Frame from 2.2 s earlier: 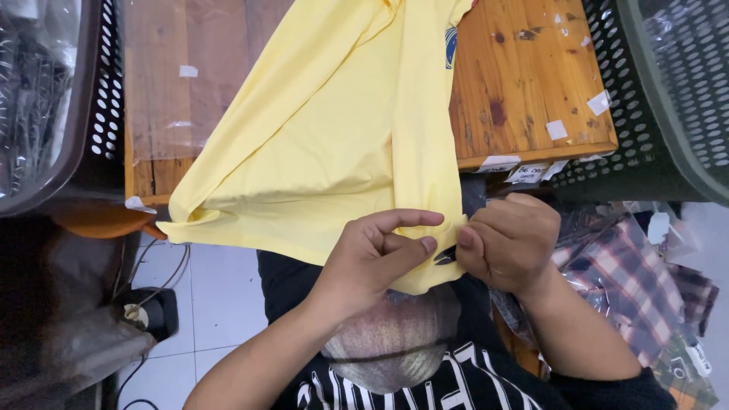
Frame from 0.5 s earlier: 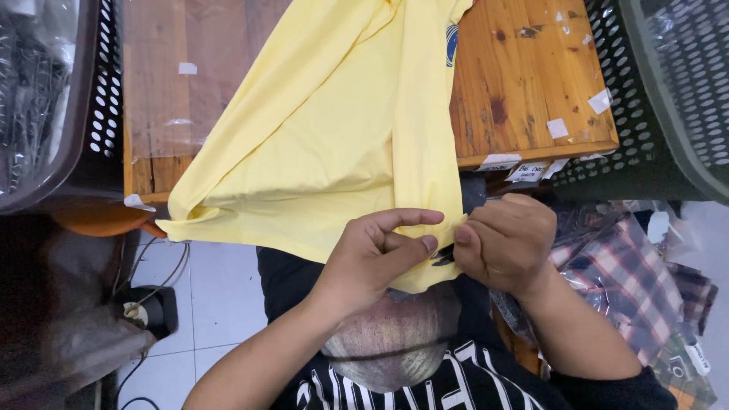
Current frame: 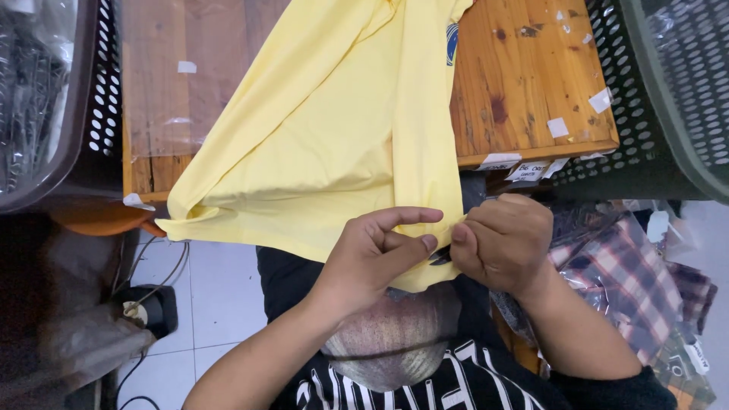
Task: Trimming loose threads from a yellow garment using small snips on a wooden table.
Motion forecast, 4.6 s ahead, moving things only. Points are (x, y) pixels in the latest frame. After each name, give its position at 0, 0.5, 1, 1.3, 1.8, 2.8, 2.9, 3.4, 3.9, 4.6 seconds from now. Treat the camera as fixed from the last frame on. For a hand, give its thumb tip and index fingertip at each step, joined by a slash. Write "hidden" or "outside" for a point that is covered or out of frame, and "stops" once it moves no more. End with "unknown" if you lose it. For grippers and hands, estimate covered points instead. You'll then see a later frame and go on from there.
right hand: (454, 227)/(467, 240) (450, 228)/(469, 240) (451, 224)/(469, 241) (451, 224)/(469, 241) (447, 226)/(464, 243) (450, 227)/(469, 241) (450, 225)/(468, 240) (440, 231)/(463, 239) stops

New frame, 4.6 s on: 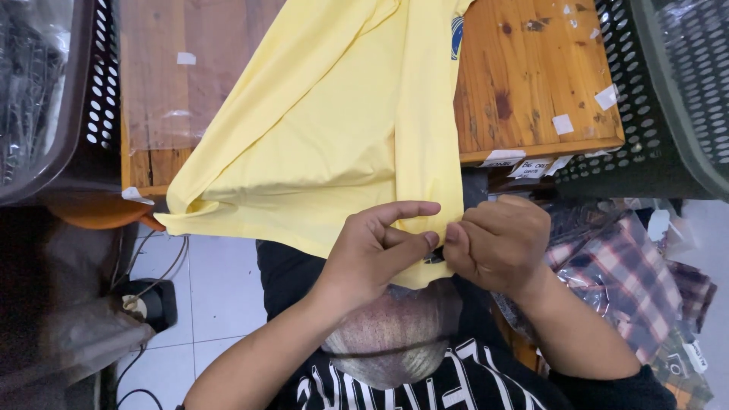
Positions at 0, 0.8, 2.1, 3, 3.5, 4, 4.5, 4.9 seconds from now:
yellow long-sleeved shirt: (350, 125) (350, 126) (351, 132) (354, 128) (355, 127) (364, 127) (358, 121) (355, 120)
small black thread snips: (441, 253) (441, 253) (468, 286) (482, 299) (544, 277) (492, 269) (471, 241) (581, 227)
left hand: (427, 240)/(433, 216) (427, 240)/(434, 218) (420, 241)/(416, 198) (451, 252)/(440, 200) (444, 258)/(436, 198) (435, 248)/(425, 192) (406, 242)/(392, 188) (389, 239)/(380, 192)
right hand: (442, 227)/(461, 237) (447, 227)/(462, 239) (429, 269)/(439, 251) (454, 263)/(455, 260) (522, 249)/(499, 252) (442, 260)/(455, 238) (428, 234)/(425, 228) (569, 201)/(524, 224)

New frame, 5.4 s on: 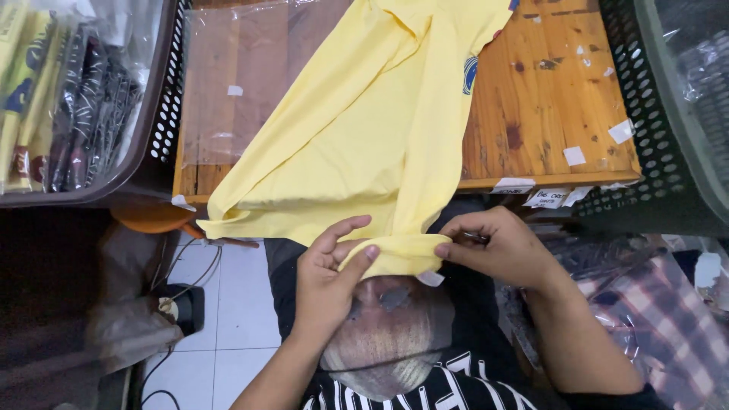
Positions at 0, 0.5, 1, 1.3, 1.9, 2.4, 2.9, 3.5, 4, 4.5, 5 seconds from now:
small black thread snips: (476, 237) (465, 232) (471, 228) (471, 283) (524, 268) (483, 266) (426, 273) (421, 275) (440, 272) (418, 274) (419, 274)
left hand: (376, 251)/(367, 219) (356, 246)/(356, 223) (400, 284)/(404, 269) (402, 280)/(381, 299) (390, 259)/(360, 288) (395, 259)/(357, 292) (397, 260)/(362, 293) (397, 260)/(357, 288) (395, 261)/(372, 297) (398, 260)/(380, 297) (398, 260)/(366, 295)
right hand: (437, 248)/(435, 247) (433, 225)/(418, 247) (440, 220)/(431, 228) (419, 292)/(426, 257) (486, 250)/(486, 241) (460, 298)/(451, 238) (436, 264)/(444, 262) (431, 259)/(447, 266) (455, 255)/(452, 266) (431, 256)/(440, 264) (433, 254)/(447, 266)

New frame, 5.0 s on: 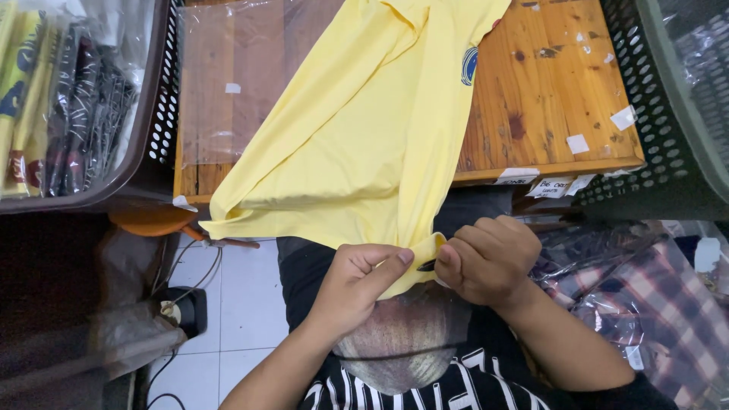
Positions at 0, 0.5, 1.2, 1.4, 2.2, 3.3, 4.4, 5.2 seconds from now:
small black thread snips: (432, 265) (432, 266) (430, 264) (431, 264) (441, 264) (431, 264) (527, 221) (492, 215)
left hand: (410, 253)/(379, 289) (411, 253)/(376, 287) (409, 253)/(373, 287) (409, 253)/(373, 287) (408, 252)/(378, 289) (392, 254)/(406, 268) (390, 247)/(354, 283) (367, 251)/(378, 264)
right hand: (446, 244)/(460, 257) (447, 245)/(457, 253) (447, 248)/(461, 258) (450, 248)/(460, 255) (457, 242)/(464, 257) (444, 250)/(450, 253) (501, 204)/(484, 215) (470, 199)/(448, 219)

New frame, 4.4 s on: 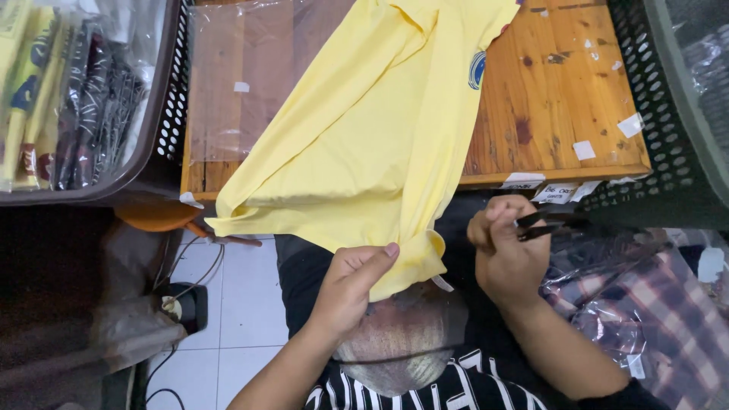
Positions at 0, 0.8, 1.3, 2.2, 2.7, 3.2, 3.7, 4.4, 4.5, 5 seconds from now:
small black thread snips: (533, 225) (498, 219) (452, 258) (450, 271) (457, 246) (429, 248) (421, 254) stops
left hand: (394, 247)/(358, 283) (372, 251)/(382, 264) (391, 259)/(400, 261) (388, 256)/(401, 263) (407, 270)/(407, 249) (404, 265)/(410, 254) (408, 267)/(410, 260) stops
right hand: (507, 208)/(490, 219) (477, 202)/(454, 221) (408, 259)/(403, 248) (409, 259)/(403, 264) (415, 261)/(432, 252) (436, 224)/(457, 249) (426, 223)/(447, 246) (426, 223)/(447, 247) stops

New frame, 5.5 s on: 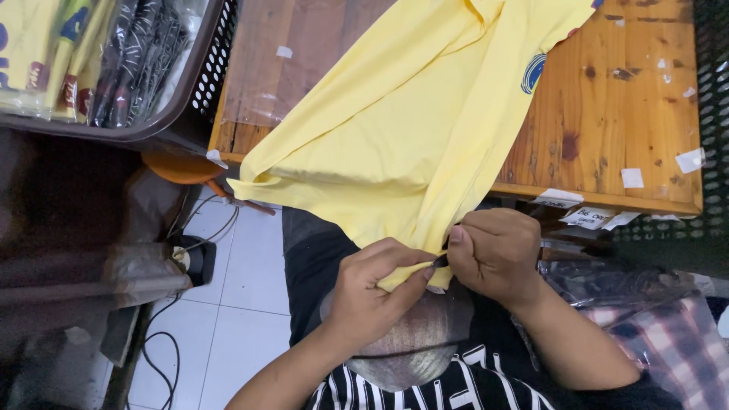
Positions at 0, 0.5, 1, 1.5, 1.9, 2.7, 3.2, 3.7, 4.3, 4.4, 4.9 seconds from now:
yellow long-sleeved shirt: (410, 126) (410, 127) (410, 128) (409, 122) (420, 121) (426, 123) (423, 125) (429, 117) (431, 112) (429, 111) (442, 119)
small black thread snips: (443, 260) (440, 261) (496, 227) (510, 227) (533, 235) (558, 250) (527, 242) (598, 241) (493, 225) (478, 226) (597, 230)
left hand: (429, 267)/(431, 260) (430, 268)/(430, 261) (424, 265)/(429, 256) (340, 248)/(360, 217) (336, 244)/(352, 191) (440, 268)/(434, 240) (330, 195)/(329, 194) (302, 169)/(300, 166) (412, 222)/(420, 216) (401, 211)/(407, 208) (302, 181)/(308, 178)
right hand: (458, 227)/(474, 257) (455, 230)/(474, 258) (570, 240)/(481, 234) (450, 231)/(503, 242) (470, 241)/(515, 245) (497, 234)/(527, 258) (492, 218)/(514, 251) (526, 220)/(571, 250) (423, 232)/(481, 230) (419, 234)/(472, 234) (514, 223)/(565, 241)

